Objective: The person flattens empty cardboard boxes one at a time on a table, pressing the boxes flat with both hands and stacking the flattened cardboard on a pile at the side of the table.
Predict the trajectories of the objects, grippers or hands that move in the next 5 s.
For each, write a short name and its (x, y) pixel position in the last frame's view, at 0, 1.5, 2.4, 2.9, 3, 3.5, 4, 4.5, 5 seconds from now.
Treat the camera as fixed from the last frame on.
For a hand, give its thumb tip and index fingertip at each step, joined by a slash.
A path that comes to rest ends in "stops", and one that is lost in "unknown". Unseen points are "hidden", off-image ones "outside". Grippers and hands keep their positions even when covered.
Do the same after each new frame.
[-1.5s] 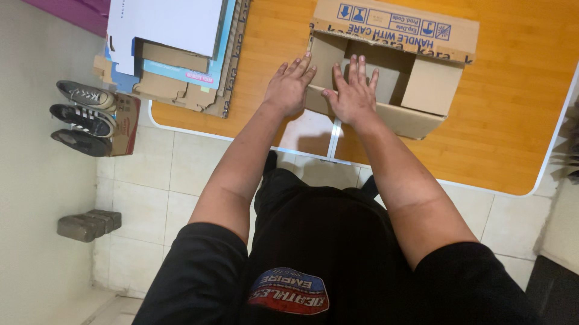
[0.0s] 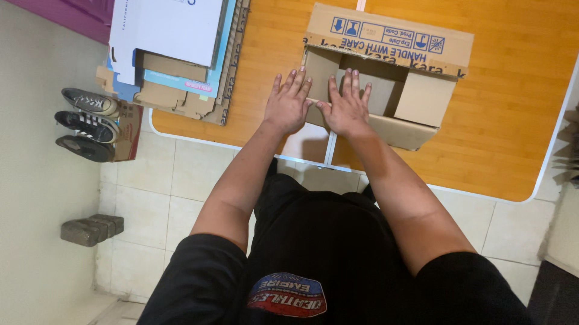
left hand: (310, 102)/(308, 79) (315, 100)/(309, 77) (317, 99)/(313, 75) (317, 101)/(312, 73) (318, 100)/(313, 72) (322, 100)/(313, 73) (314, 98)/(312, 75) (314, 99)/(313, 81) (320, 103)/(314, 78)
right hand: (317, 103)/(333, 77) (336, 103)/(350, 77) (345, 105)/(356, 78) (344, 105)/(354, 80) (344, 105)/(355, 79) (344, 103)/(356, 79) (343, 106)/(354, 81) (336, 102)/(356, 74) (329, 103)/(348, 73)

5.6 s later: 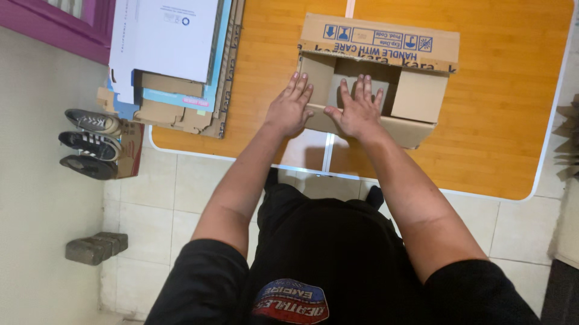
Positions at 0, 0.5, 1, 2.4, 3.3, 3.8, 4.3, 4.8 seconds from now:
left hand: (311, 113)/(309, 85) (310, 110)/(309, 86) (311, 110)/(308, 87) (312, 106)/(308, 88) (308, 106)/(308, 86) (311, 107)/(309, 92) (308, 108)/(312, 87) (307, 116)/(308, 98)

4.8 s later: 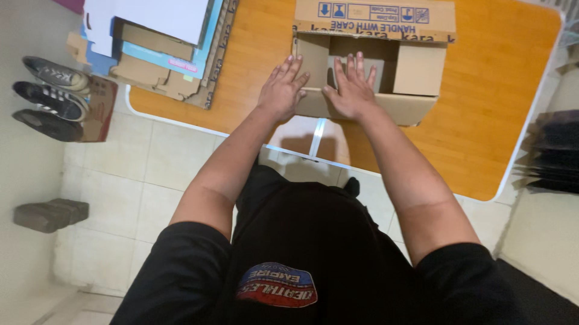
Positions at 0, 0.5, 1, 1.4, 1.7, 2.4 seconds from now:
right hand: (325, 89)/(338, 59) (321, 91)/(329, 66) (324, 93)/(330, 68) (329, 91)/(338, 63) (335, 89)/(344, 63) (333, 90)/(345, 64)

